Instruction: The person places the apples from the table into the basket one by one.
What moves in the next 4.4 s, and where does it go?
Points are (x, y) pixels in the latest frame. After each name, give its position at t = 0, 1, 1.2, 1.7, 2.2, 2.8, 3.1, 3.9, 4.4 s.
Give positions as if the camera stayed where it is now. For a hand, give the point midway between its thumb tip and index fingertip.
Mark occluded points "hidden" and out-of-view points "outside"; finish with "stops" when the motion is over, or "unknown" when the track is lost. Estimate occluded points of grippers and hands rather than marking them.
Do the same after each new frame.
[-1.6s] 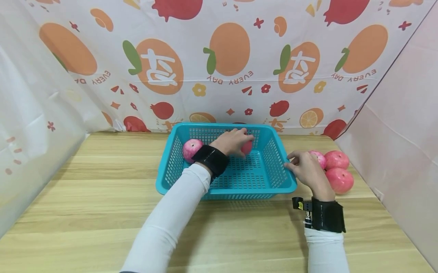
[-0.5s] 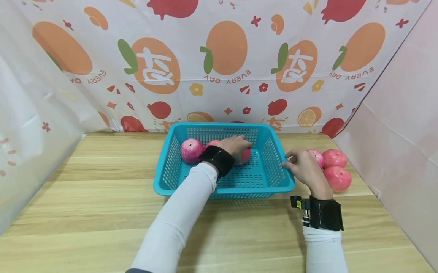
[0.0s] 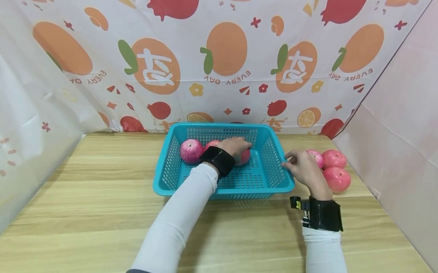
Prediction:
left hand: (234, 155) (236, 142) (233, 139) (222, 137) (212, 136) (200, 138) (195, 139) (177, 140) (166, 140)

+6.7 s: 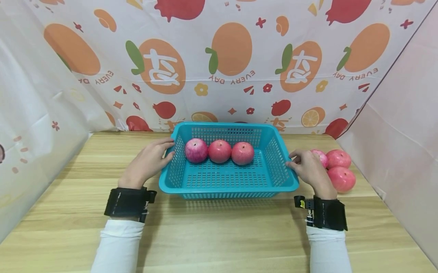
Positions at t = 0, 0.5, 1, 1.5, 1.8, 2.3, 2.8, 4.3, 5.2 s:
right hand: (277, 160) (277, 160) (277, 160) (290, 151) (297, 149) (307, 152) (317, 155) (325, 171) (323, 176)

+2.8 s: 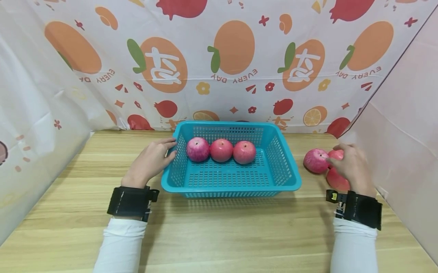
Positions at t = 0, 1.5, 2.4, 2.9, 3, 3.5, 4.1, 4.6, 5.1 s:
red apple: (340, 179) (340, 179) (340, 180) (342, 178) (342, 177) (341, 173) (338, 169) (339, 165) (333, 160)
right hand: (319, 154) (327, 170) (325, 176) (327, 173) (328, 171) (326, 166) (324, 162) (324, 158) (320, 152)

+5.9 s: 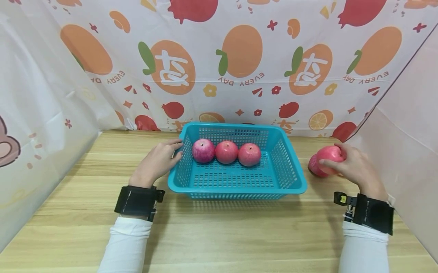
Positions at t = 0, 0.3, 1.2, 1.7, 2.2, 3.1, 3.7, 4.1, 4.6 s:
red apple: (331, 160) (328, 159) (318, 151) (312, 146) (303, 145) (292, 143) (284, 143) (278, 144) (272, 144)
right hand: (318, 151) (315, 150) (305, 145) (297, 140) (288, 140) (276, 139) (268, 139) (262, 140) (256, 142)

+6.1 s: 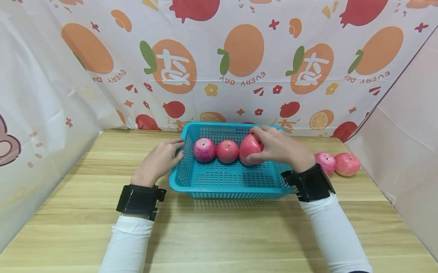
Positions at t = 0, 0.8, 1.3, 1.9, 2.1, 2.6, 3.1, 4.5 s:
red apple: (253, 149) (242, 150) (234, 153) (227, 156) (225, 157) (220, 160) (214, 161) (211, 175)
right hand: (237, 147) (225, 150) (219, 153) (211, 157) (208, 159) (203, 161) (196, 163) (190, 173)

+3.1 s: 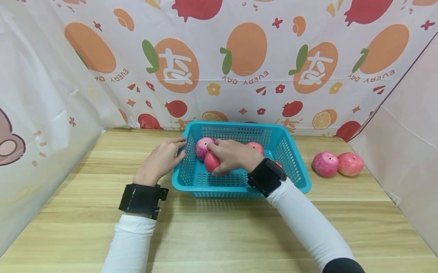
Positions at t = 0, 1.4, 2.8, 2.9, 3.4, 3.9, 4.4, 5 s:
red apple: (216, 161) (213, 174) stops
right hand: (198, 163) (192, 173) (194, 172) (196, 168) (207, 160) (213, 154) (221, 149) (231, 145)

